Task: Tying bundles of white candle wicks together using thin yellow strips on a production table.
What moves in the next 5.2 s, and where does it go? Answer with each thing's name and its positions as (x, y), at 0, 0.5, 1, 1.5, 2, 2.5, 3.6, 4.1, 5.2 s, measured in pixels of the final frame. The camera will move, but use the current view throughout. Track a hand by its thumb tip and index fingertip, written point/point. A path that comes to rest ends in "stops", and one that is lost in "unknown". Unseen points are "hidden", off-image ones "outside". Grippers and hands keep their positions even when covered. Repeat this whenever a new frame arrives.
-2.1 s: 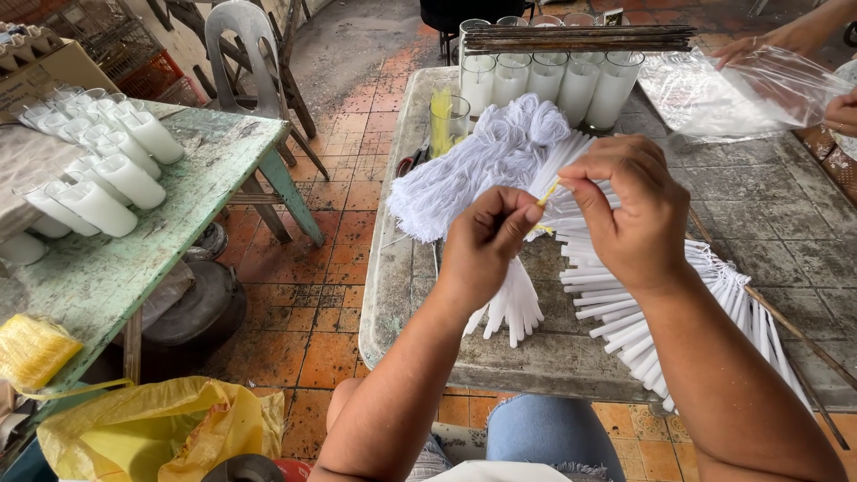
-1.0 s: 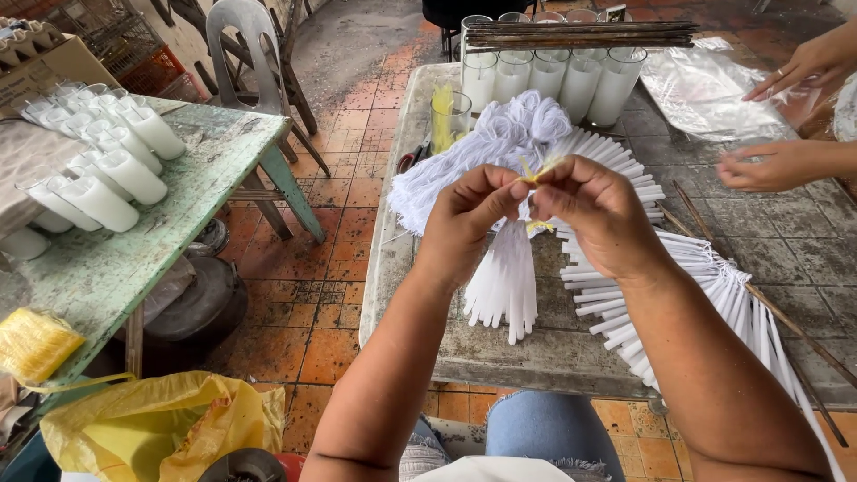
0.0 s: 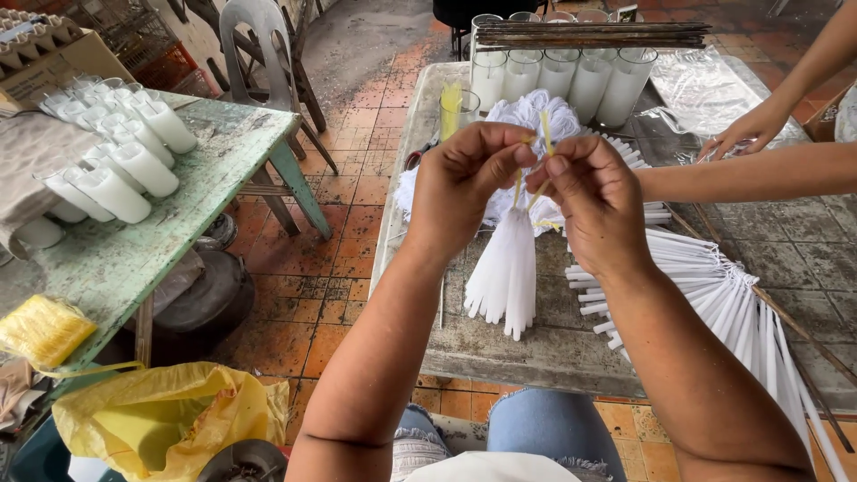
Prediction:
bundle of thin white candles: (506, 272) (505, 277) (509, 282) (513, 280) (510, 280) (503, 282) (508, 286) (508, 279) (511, 294)
thin yellow strip: (542, 154) (530, 195) (532, 202) (555, 138) (578, 152) (603, 179) (547, 180) (538, 179) (549, 182)
left hand: (532, 153)/(529, 144) (546, 156)/(539, 121) (544, 156)/(543, 142) (569, 163)/(565, 124) (569, 164)/(577, 161) (593, 180)/(597, 172) (538, 186)/(536, 182) (533, 184)/(536, 180) (554, 191)/(549, 192)
right hand: (558, 162)/(557, 159) (534, 174)/(528, 165) (529, 175)/(526, 174) (540, 153)/(550, 152) (588, 152)/(596, 143) (591, 171)/(583, 176) (554, 180)/(550, 178) (546, 180)/(548, 173) (566, 163)/(566, 164)

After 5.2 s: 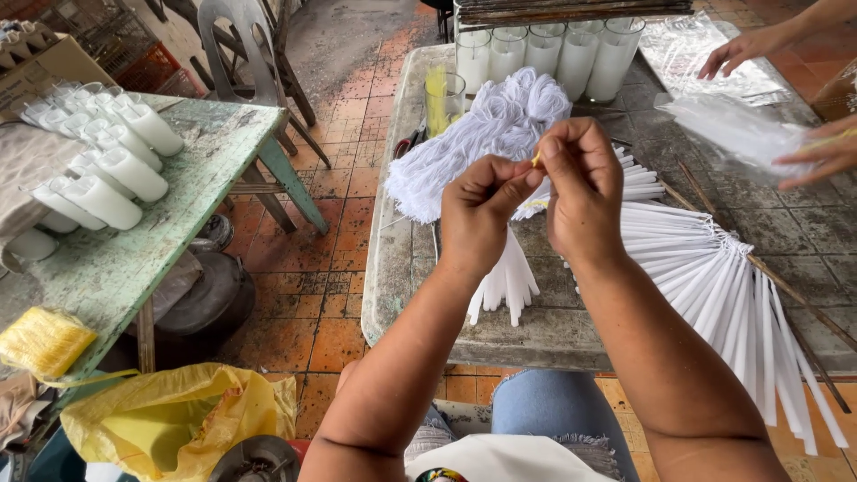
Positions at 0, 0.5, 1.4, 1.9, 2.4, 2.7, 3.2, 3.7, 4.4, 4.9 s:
bundle of thin white candles: (506, 276) (498, 268) (503, 265) (504, 263) (621, 213) (666, 111) (599, 152) (585, 134) hidden hidden
thin yellow strip: (537, 159) (503, 153) (542, 153) (539, 173) (704, 53) hidden hidden hidden hidden hidden
left hand: (543, 169)/(537, 170) (515, 123)/(512, 138) (534, 164)/(529, 164) (542, 167)/(538, 164) (465, 201)/(471, 192) (448, 215)/(456, 212) (433, 247)/(436, 244) (426, 268)/(427, 269) stops
right hand: (554, 139)/(553, 140) (493, 197)/(500, 196) (540, 163)/(545, 156) (529, 182)/(538, 192) (791, 129)/(749, 109) (822, 196)/(797, 188) (506, 183)/(510, 176) (477, 82)/(474, 82) (457, 83)/(458, 88) (457, 93)/(461, 101)

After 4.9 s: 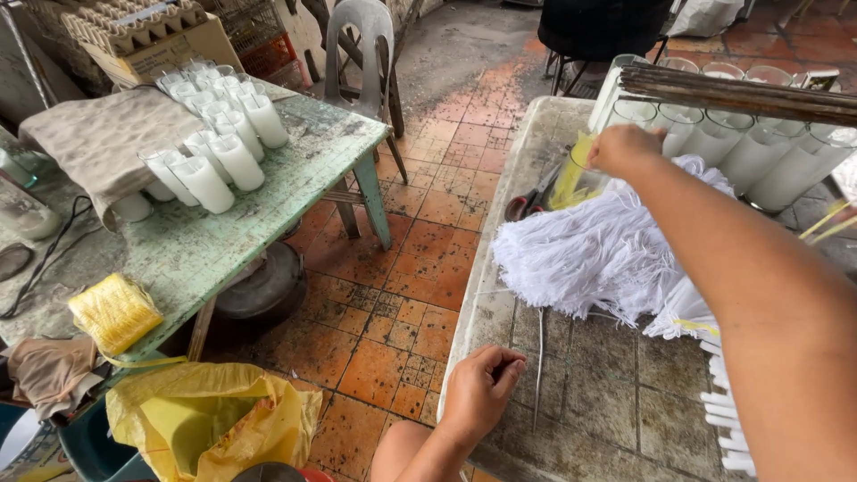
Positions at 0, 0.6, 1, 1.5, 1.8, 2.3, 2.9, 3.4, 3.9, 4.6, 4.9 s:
bundle of thin white candles: (723, 402) (723, 402) (723, 402) (723, 402) (723, 402) (723, 402) (723, 402) (723, 402) (723, 402) (723, 402) (815, 480)
long metal needle: (540, 367) (540, 367) (540, 367) (540, 367) (540, 367) (589, 358) (629, 426) (636, 438) (633, 404) (617, 386) (617, 387)
thin yellow strip: (584, 150) hidden hidden hidden hidden hidden outside outside (598, 476) (589, 339) (585, 339)
left hand: (520, 364)/(521, 364) (478, 349)/(483, 341) outside/(665, 452) outside (524, 371)/(524, 376) (555, 379)/(552, 376) (616, 378)/(613, 374) (625, 377)/(621, 371) (609, 371)/(605, 363) (578, 371)/(581, 357) (577, 370)/(577, 356)
right hand: (590, 161)/(592, 169) (751, 168)/(788, 185) outside (614, 479)/outside (540, 373)/(546, 368) (616, 402)/(605, 370) (615, 440)/(619, 412) (617, 442)/(623, 420) (645, 427)/(638, 408) outside outside

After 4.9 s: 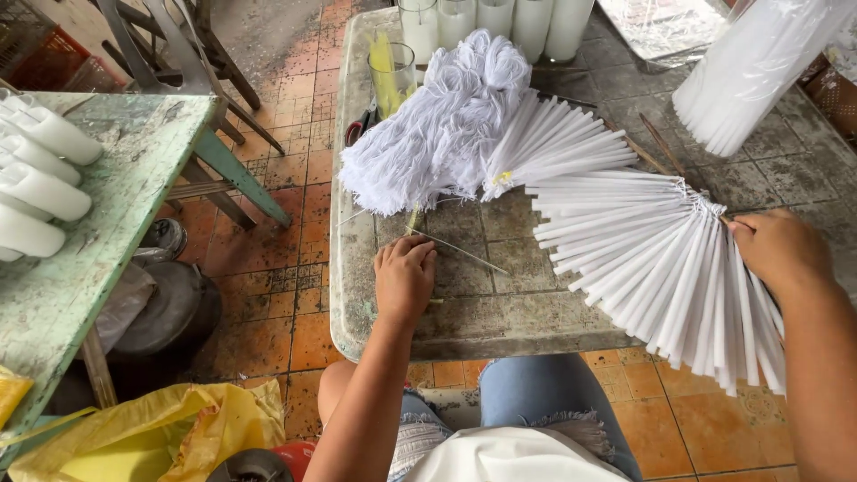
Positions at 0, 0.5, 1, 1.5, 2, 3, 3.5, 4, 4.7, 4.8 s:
bundle of thin white candles: (649, 261) (670, 233) (652, 181) (493, 239) (509, 248) (492, 229) (492, 232) (494, 236) (462, 252) (446, 244)
long wooden stick: (726, 221) (775, 166) (746, 84) (576, 170) (563, 173) (598, 154) (594, 154) (602, 158) (560, 174) (557, 183)
long metal needle: (462, 250) (458, 251) (428, 273) (417, 279) (417, 279) (424, 272) (407, 194) (429, 168) (492, 152) (458, 127)
thin yellow strip: (414, 221) (405, 220) (405, 224) (345, 265) (345, 265) hidden hidden (348, 294) (441, 290) (429, 261)
left hand: (431, 251)/(430, 240) (427, 250)/(423, 236) (418, 259)/(416, 240) (381, 167)/(358, 123) (443, 174)/(451, 164) (391, 245)/(409, 234) (342, 208)/(344, 204) (366, 179)/(360, 180) (430, 186)/(438, 175) (405, 180)/(414, 168)
right hand: (733, 222)/(735, 216) (801, 196)/(804, 181) (793, 110)/(787, 82) (608, 181)/(601, 156) (559, 184)/(571, 170) (650, 158)/(657, 147) (656, 160)/(659, 146) (654, 162)/(659, 146) (608, 188)/(590, 165) (642, 202)/(611, 175)

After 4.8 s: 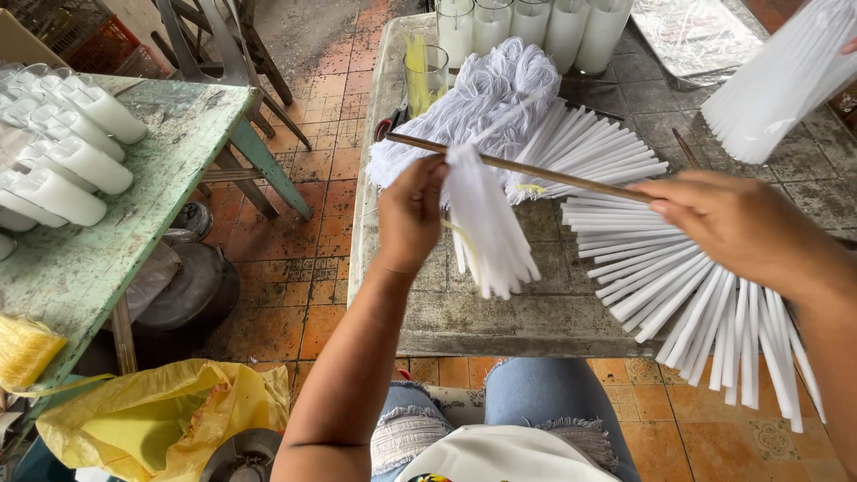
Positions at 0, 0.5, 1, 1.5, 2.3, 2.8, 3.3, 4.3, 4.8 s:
bundle of thin white candles: (487, 224) (444, 220) (398, 227) (445, 251) (463, 232) (470, 237) (482, 271) (477, 234) (508, 244)
long wooden stick: (589, 185) (670, 174) (512, 235) (497, 245) (555, 211) (483, 204) stops
long metal needle: (495, 126) (466, 123) (462, 122) (498, 165) (515, 158) (532, 169) (548, 196) (446, 254) (421, 269)
thin yellow strip: (463, 245) (412, 239) (370, 264) (388, 290) (428, 263) (435, 251) (404, 178) (533, 176) (557, 192)
left hand: (441, 171)/(450, 161) (403, 164)/(406, 157) (374, 154)/(373, 159) (405, 174)/(412, 178) (434, 166)/(442, 167) (464, 166)/(478, 136) (543, 175)/(524, 167) (450, 282)/(467, 271) (438, 269)/(449, 254)
right hand: (672, 210)/(643, 182) (721, 247)/(707, 218) (551, 273)/(526, 248) (510, 245)/(489, 244) (492, 206)/(490, 214) (469, 213)/(459, 175) (495, 151)/(492, 138) (469, 145)/(460, 138) (498, 167)/(486, 156)

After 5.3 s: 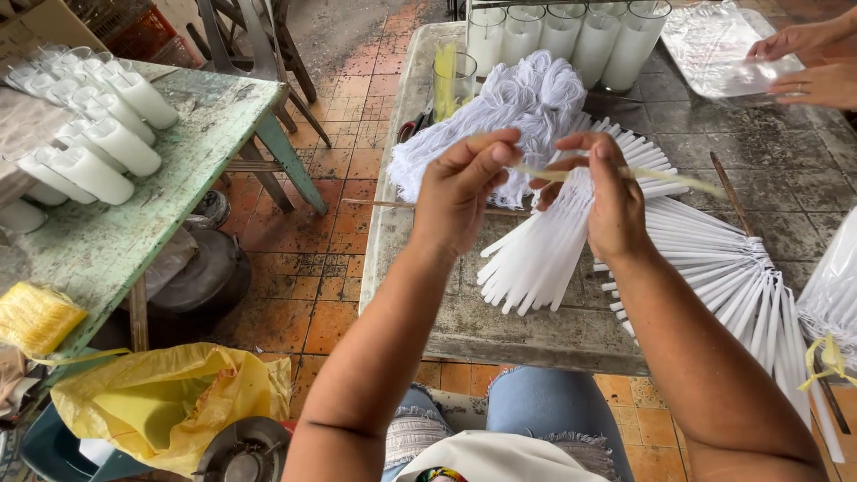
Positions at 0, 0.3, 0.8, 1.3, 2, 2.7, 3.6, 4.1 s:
bundle of thin white candles: (538, 252) (541, 260) (534, 256) (531, 259) (528, 257) (516, 262) stops
thin yellow strip: (603, 174) (591, 163) (564, 149) (559, 152) (585, 90) (597, 114) (574, 148) (572, 150)
left hand: (511, 150)/(514, 137) (611, 175)/(604, 162) (586, 122)/(590, 91) (576, 125)/(579, 101) (597, 133)/(598, 76) (589, 124)/(595, 118) (564, 152)/(567, 145) (569, 162)/(562, 157)
right hand: (594, 145)/(558, 146) (530, 162)/(514, 176) (560, 161)/(550, 148) (555, 166)/(544, 155) (564, 117)/(566, 106) (604, 112)/(609, 111) (574, 157)/(579, 149) (579, 155)/(577, 152)

